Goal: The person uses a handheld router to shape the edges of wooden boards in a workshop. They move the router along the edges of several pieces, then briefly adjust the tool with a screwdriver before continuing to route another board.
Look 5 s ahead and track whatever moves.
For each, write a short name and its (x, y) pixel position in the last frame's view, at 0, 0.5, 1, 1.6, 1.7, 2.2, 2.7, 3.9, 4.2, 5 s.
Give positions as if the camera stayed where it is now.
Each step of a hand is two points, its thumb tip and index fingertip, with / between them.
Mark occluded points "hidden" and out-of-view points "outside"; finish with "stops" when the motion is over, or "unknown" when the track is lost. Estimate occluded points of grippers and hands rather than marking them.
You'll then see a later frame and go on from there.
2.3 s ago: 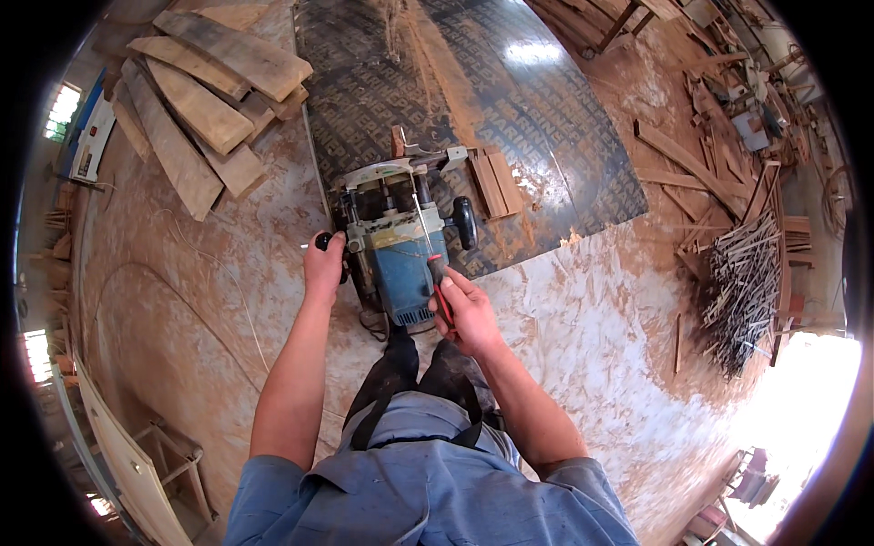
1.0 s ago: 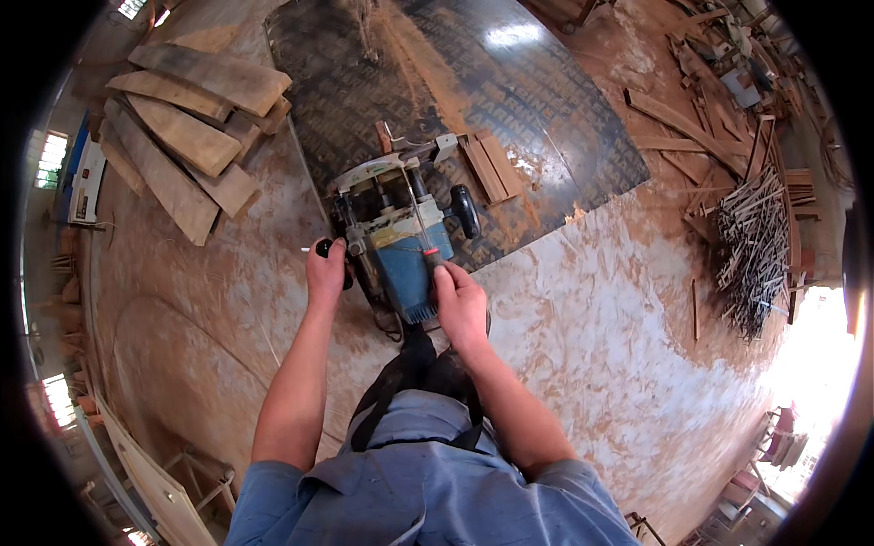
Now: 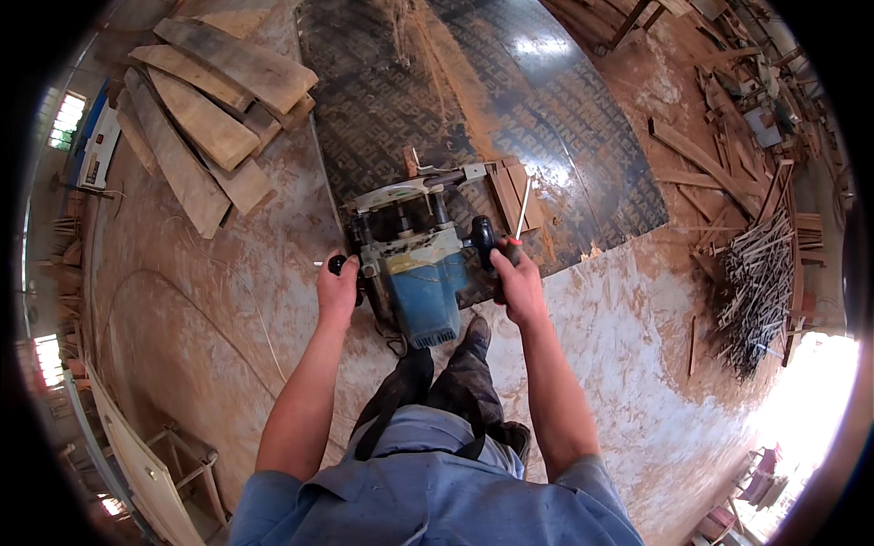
blue and grey plunge router: (415, 259) (405, 260) (405, 284) (407, 278) (410, 275) (412, 276) (375, 299) (368, 321) (370, 319) (376, 312)
red and black screwdriver: (515, 243) (501, 229) (498, 254) (488, 242) (492, 240) (482, 236) (414, 296) (418, 316) (418, 314) (420, 309)
cigarette: (318, 263) (316, 272) (329, 276) (343, 280) (345, 281) (311, 267) (298, 274) (297, 276) (300, 274) (316, 263)
left hand: (349, 259)/(343, 251) (343, 262)/(347, 265) (356, 286)/(361, 284) (367, 268)/(362, 263) (374, 265)/(361, 263) (369, 276)/(333, 246) (378, 305)/(336, 257) (361, 310)/(339, 272) (363, 308)/(342, 269) (371, 307)/(361, 273)
right hand: (494, 253)/(493, 249) (478, 241)/(480, 224) (472, 275)/(476, 248) (462, 280)/(464, 240) (466, 277)/(469, 237) (462, 280)/(467, 247) (395, 328)/(389, 302) (424, 327)/(408, 325) (425, 325)/(409, 325) (426, 309)/(415, 336)

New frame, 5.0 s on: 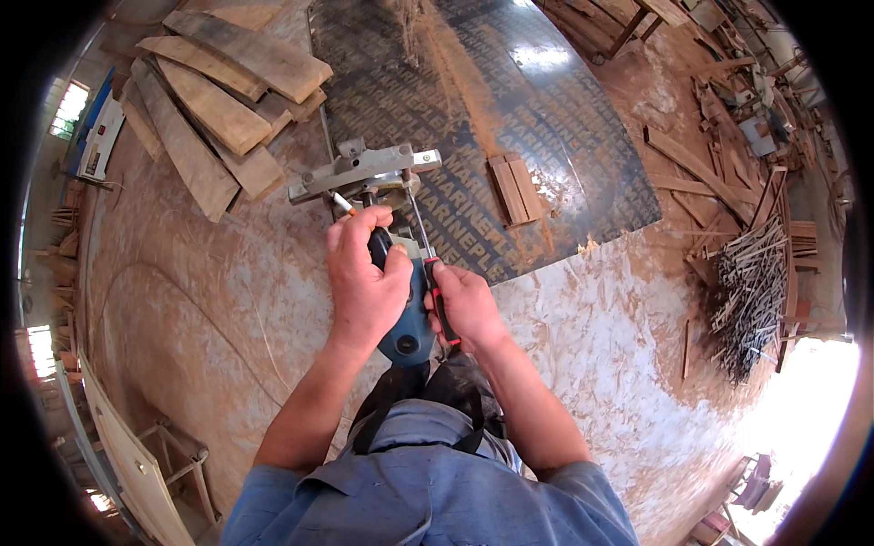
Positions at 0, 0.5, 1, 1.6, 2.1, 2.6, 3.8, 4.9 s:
blue and grey plunge router: (396, 251) (409, 247) (390, 246) (355, 264) (341, 272) (343, 268) (349, 262) (351, 260)
red and black screwdriver: (432, 262) (440, 257) (436, 258) (474, 87) (350, 120) (308, 26) (411, 101) (407, 281)
cigarette: (343, 203) (344, 202) (333, 204) (287, 238) (284, 245) (285, 238) (294, 230) (305, 250)
left hand: (390, 249)/(385, 212) (397, 246)/(389, 206) (387, 247)/(376, 207) (365, 271)/(320, 221) (355, 278)/(313, 230) (358, 275)/(320, 228) (365, 268)/(327, 220) (365, 267)/(338, 237)
right hand: (438, 261)/(425, 290) (440, 269)/(454, 272) (429, 265)/(441, 269) (429, 100)/(445, 95) (330, 140)/(340, 120) (268, 33)/(270, 7) (383, 100)/(388, 87) (369, 273)/(386, 255)

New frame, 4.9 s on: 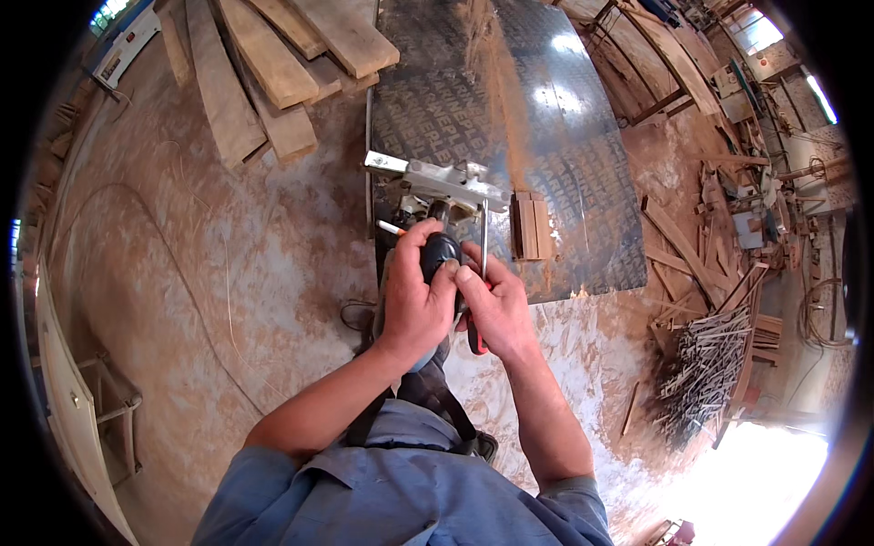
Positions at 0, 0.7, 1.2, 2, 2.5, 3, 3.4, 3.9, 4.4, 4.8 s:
blue and grey plunge router: (434, 253) (467, 262) (481, 264) (509, 273) (516, 267) (509, 277) (460, 292) (409, 275) (422, 279) (432, 280)
red and black screwdriver: (482, 287) (551, 262) (559, 270) (574, 285) (582, 273) (575, 287) (538, 289) (478, 255) (487, 257) (518, 257)
cigarette: (391, 228) (379, 226) (400, 223) (430, 224) (443, 217) (433, 226) (367, 260) (312, 267) (325, 276) (332, 288)
left hand: (448, 264)/(433, 227) (414, 236)/(400, 221) (431, 241)/(418, 223) (461, 249)/(448, 227) (469, 245)/(461, 220) (462, 251)/(450, 231) (403, 277)/(387, 257) (352, 276)/(334, 260) (367, 286)/(346, 267) (383, 295)/(355, 279)
right hand: (455, 271)/(459, 257) (526, 273)/(532, 243) (537, 277)/(546, 253) (556, 294)/(559, 279) (561, 284)/(563, 269) (558, 292)/(559, 277) (519, 290)/(520, 274) (470, 247)/(468, 243) (476, 250)/(474, 246) (511, 259)/(522, 242)

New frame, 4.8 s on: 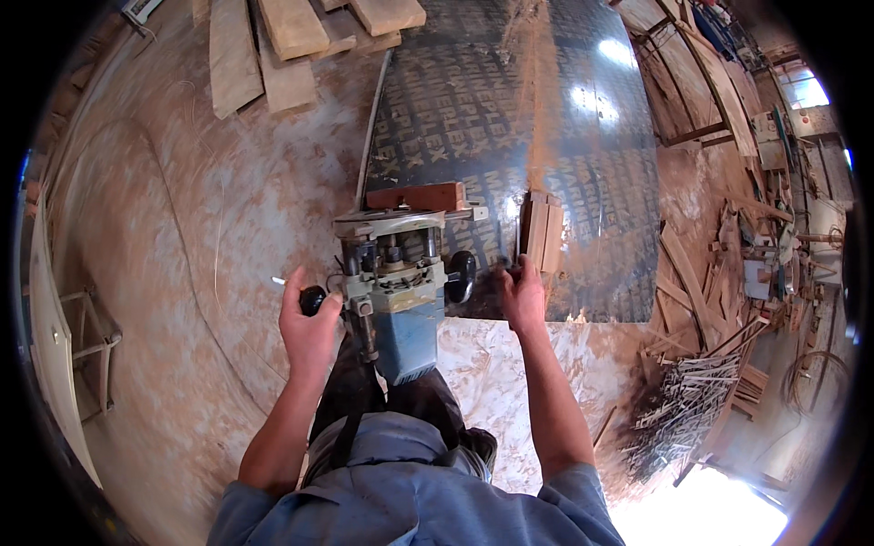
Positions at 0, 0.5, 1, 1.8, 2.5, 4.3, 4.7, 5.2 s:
blue and grey plunge router: (399, 289) (403, 327) (410, 396) (441, 401) (406, 486) outside outside outside
red and black screwdriver: (512, 277) (496, 327) hidden hidden hidden hidden hidden hidden
cigarette: (279, 281) (303, 340) (365, 416) outside hidden hidden hidden hidden
left hand: (336, 299)/(309, 272) (379, 368)/(337, 326) (427, 461)/(403, 407) outside outside outside outside outside
right hand: (504, 274)/(521, 256) (398, 376)/(393, 343) (429, 413)/(425, 395) (507, 409)/(484, 407) (435, 501)/(442, 491) outside stops

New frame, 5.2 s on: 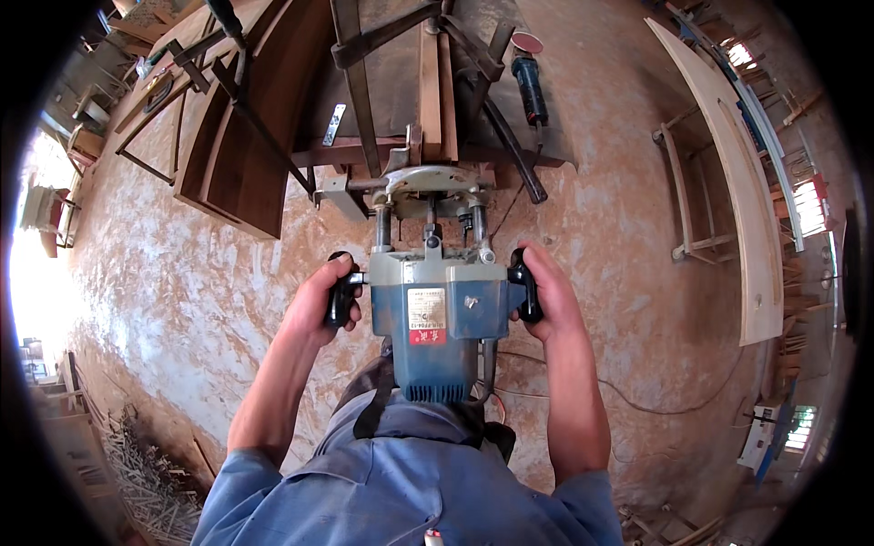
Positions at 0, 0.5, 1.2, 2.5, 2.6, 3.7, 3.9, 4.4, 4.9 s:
blue and grey plunge router: (434, 280) (446, 290) (444, 290) (439, 282) (440, 282) (439, 303) (450, 324) (496, 367) (513, 396)
left hand: (343, 256)/(355, 273) (351, 266)/(359, 282) (348, 267)/(358, 283) (347, 259)/(356, 274) (347, 258)/(357, 274) (347, 287)/(357, 300) (359, 308)/(368, 320) (423, 350)/(419, 341) (450, 389)/(444, 376)
right hand: (530, 246)/(518, 243) (546, 251)/(531, 249) (540, 252)/(526, 248) (535, 242)/(521, 242) (535, 240)/(521, 241) (529, 264)/(522, 255) (538, 287)/(533, 274) (564, 334)/(561, 319) (567, 360)/(563, 352)

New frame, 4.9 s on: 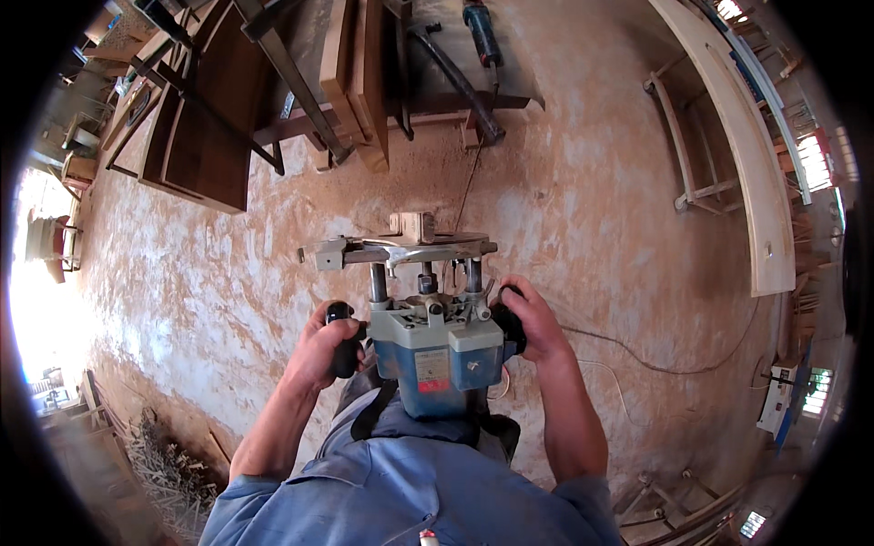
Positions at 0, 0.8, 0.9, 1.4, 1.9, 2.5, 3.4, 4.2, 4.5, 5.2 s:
blue and grey plunge router: (432, 336) (394, 360) (390, 363) (372, 369) (363, 359) (365, 335) (339, 287) (324, 205) stops
left hand: (352, 323)/(351, 311) (369, 337)/(380, 315) (366, 338)/(374, 325) (376, 351)/(388, 341) (369, 337)/(375, 327) (371, 318)/(376, 308) (281, 281)/(297, 280) (251, 199)/(264, 215) stops
right hand: (501, 294)/(499, 286) (447, 352)/(418, 373) (423, 368)/(407, 382) (385, 392)/(387, 392) (374, 374)/(381, 377) (380, 342)/(381, 351) (436, 228)/(405, 248) (415, 148)/(410, 153) (418, 146)/(414, 157) (422, 150)/(420, 159)

